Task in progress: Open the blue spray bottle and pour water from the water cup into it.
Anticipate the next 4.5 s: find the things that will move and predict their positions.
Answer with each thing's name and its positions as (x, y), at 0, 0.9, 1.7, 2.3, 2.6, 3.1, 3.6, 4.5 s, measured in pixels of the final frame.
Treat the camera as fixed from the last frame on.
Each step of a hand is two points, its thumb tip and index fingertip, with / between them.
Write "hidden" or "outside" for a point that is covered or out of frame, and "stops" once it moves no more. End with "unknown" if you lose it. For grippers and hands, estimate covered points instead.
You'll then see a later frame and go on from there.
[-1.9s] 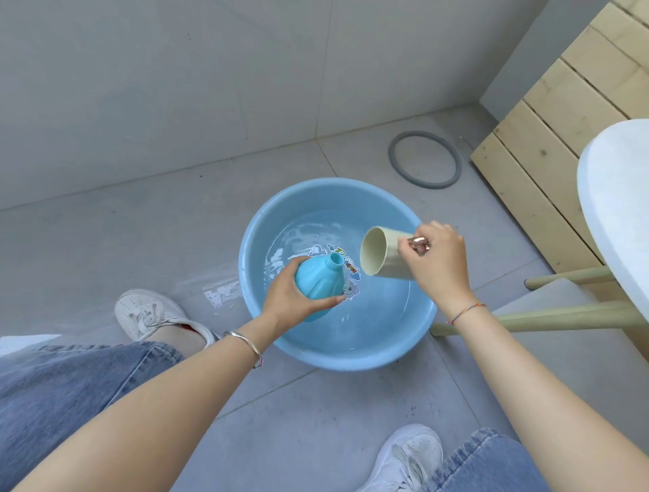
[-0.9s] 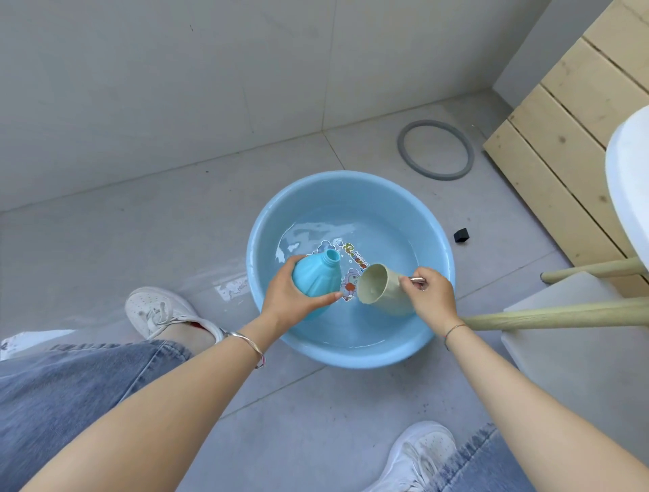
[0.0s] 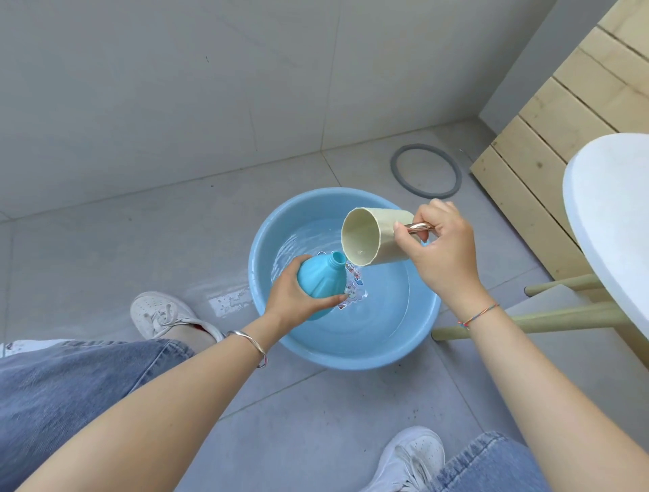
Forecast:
cream cup with ring handle: (375, 236) (372, 225) (375, 224) (370, 298) (364, 298) (369, 243) (368, 229) (364, 219)
right hand: (398, 223)/(422, 241) (383, 221)/(408, 235) (389, 221)/(408, 235) (376, 296)/(388, 301) (369, 302)/(378, 304) (398, 236)/(417, 255) (390, 220)/(411, 235) (377, 221)/(398, 232)

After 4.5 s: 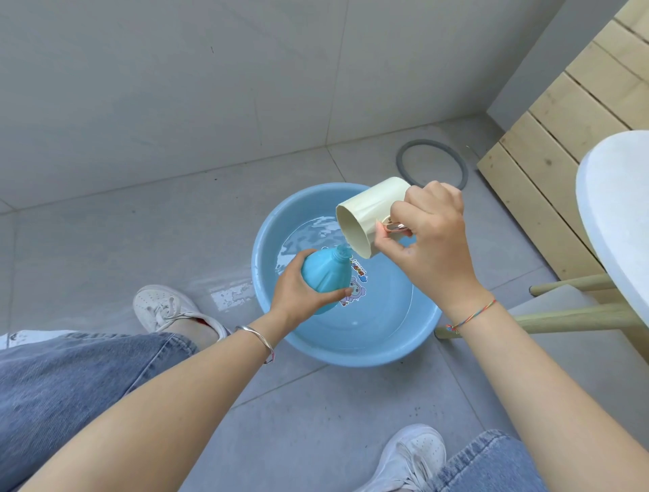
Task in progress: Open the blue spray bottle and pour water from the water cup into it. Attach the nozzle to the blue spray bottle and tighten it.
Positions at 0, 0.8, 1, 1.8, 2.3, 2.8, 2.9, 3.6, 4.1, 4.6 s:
blue spray bottle body: (328, 273) (338, 259) (364, 240) outside outside outside outside outside outside outside
cream cup with ring handle: (371, 215) (423, 191) (484, 130) outside outside stops
left hand: (352, 290)/(322, 254) (365, 277)/(336, 239) (396, 262)/(363, 214) outside outside outside outside outside outside outside
right hand: (383, 217)/(406, 229) (467, 202)/(478, 220) (538, 148)/(557, 173) outside outside outside outside unknown

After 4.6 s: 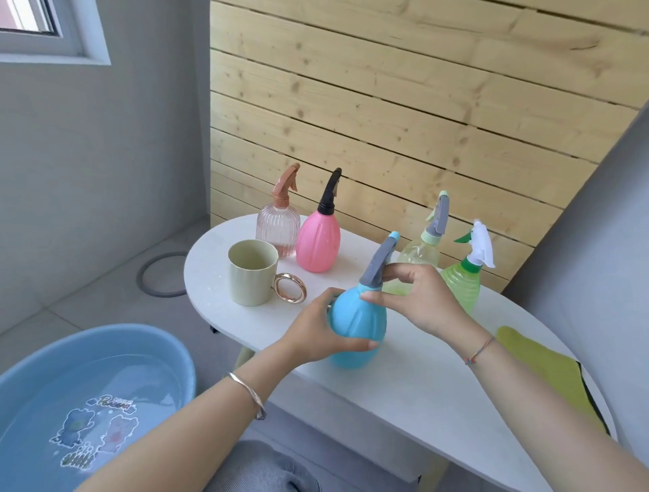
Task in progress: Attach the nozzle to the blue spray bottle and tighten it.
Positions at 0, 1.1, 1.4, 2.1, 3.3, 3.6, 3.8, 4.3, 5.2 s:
grey and blue spray nozzle: (379, 262) (398, 276) (388, 280) (382, 266) (392, 283) (390, 281) (380, 283) (380, 275) (377, 271)
left hand: (372, 343)/(353, 297) (383, 291)/(373, 277) (375, 298)/(380, 282) (379, 319)/(366, 288) (381, 319)/(364, 289) (380, 319)/(364, 289) (382, 320)/(366, 289) (386, 334)/(371, 285) (378, 335)/(376, 285)
right hand: (361, 294)/(364, 278) (426, 259)/(409, 264) (411, 267)/(396, 247) (380, 277)/(376, 274) (410, 242)/(405, 269) (396, 288)/(377, 263) (373, 281)/(376, 264) (373, 297)/(373, 273) (377, 296)/(368, 280)

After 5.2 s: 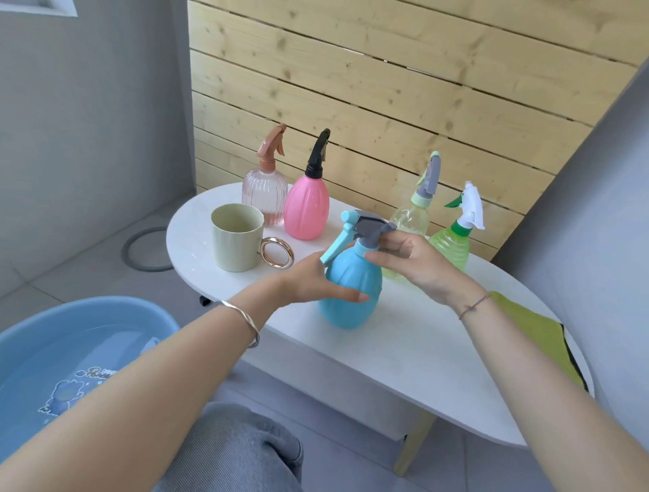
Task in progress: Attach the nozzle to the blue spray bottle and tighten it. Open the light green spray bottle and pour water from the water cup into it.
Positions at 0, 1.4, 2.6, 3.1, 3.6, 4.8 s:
blue spray bottle body: (351, 286) (347, 272) (346, 222) stops
grey and blue spray nozzle: (365, 229) (366, 208) (369, 174) stops
light green translucent bottle body: (408, 227) (408, 227) (408, 227) (408, 227) (397, 238) (381, 264)
grey and pale green spray nozzle: (428, 179) (428, 179) (428, 179) (428, 179) (430, 175) (445, 149)
left hand: (366, 296)/(365, 248) (303, 207)/(299, 198) (320, 203)/(305, 175) (318, 203)/(304, 172) (344, 201)/(310, 162) (399, 205)/(404, 226)
right hand: (365, 257)/(356, 241) (356, 242)/(356, 229) (339, 203)/(355, 190) (339, 205)/(354, 191) (409, 197)/(429, 191) (430, 168)/(410, 173)

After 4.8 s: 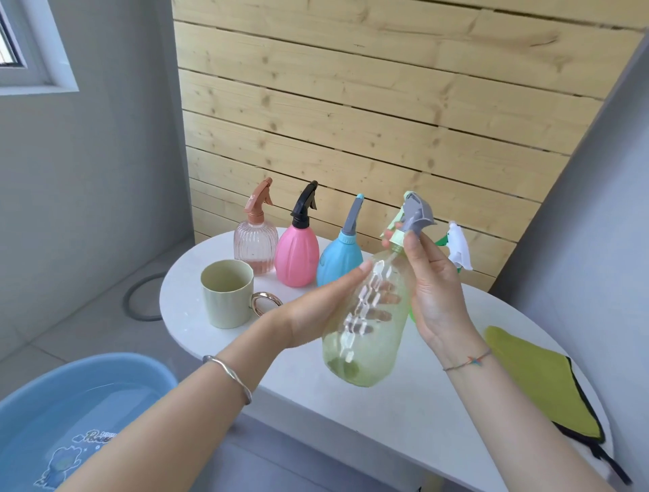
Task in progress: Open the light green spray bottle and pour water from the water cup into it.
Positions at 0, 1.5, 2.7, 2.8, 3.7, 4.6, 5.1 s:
cream cup with ring handle: (227, 293) (227, 293) (227, 293) (227, 293) (55, 372) (113, 453) (87, 452)
light green translucent bottle body: (368, 321) (336, 361) (251, 359) (242, 359) outside outside outside
grey and pale green spray nozzle: (413, 215) (486, 154) (337, 348) (337, 348) hidden hidden hidden
left hand: (379, 262)/(389, 277) (374, 319)/(368, 320) (273, 324)/(276, 311) (260, 324)/(267, 314) outside (3, 468)/outside outside
right hand: (403, 230)/(387, 230) (467, 163)/(449, 160) (334, 309)/(342, 315) (301, 300)/(302, 303) (82, 336)/(81, 353) (105, 436)/(114, 442) (104, 420)/(123, 420)

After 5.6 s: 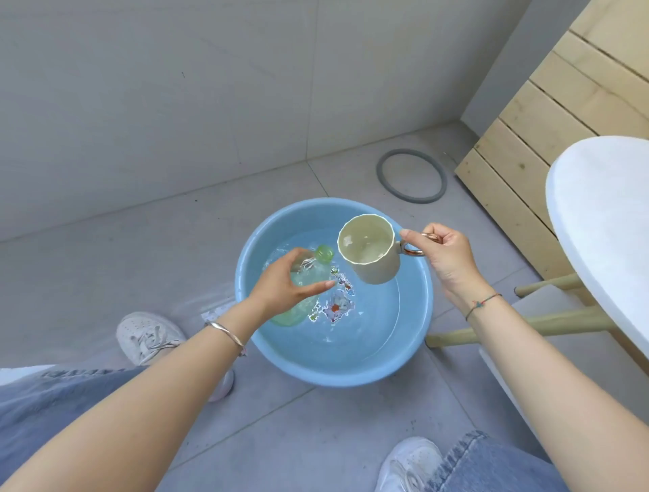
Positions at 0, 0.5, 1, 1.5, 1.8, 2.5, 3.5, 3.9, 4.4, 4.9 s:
cream cup with ring handle: (369, 249) (383, 254) (392, 249) (390, 243) (390, 240) (382, 238) (364, 226) (369, 255) (358, 305) (349, 294)
light green translucent bottle body: (302, 287) (310, 291) (312, 294) (318, 295) (317, 295) (319, 297) (319, 298) (309, 293) (295, 290) (295, 290)
left hand: (333, 285)/(315, 259) (343, 293)/(323, 264) (345, 294)/(323, 266) (350, 293)/(328, 266) (352, 292)/(329, 266) (353, 293)/(331, 268) (349, 291)/(328, 269) (336, 287)/(315, 266) (319, 286)/(299, 265) (318, 285)/(298, 263)
right hand: (400, 232)/(431, 244) (408, 232)/(440, 245) (411, 225)/(446, 237) (409, 220)/(442, 231) (406, 216)/(440, 228) (395, 218)/(424, 225) (375, 221)/(399, 231) (386, 242)/(410, 254) (363, 298)/(373, 301) (370, 284)/(386, 292)

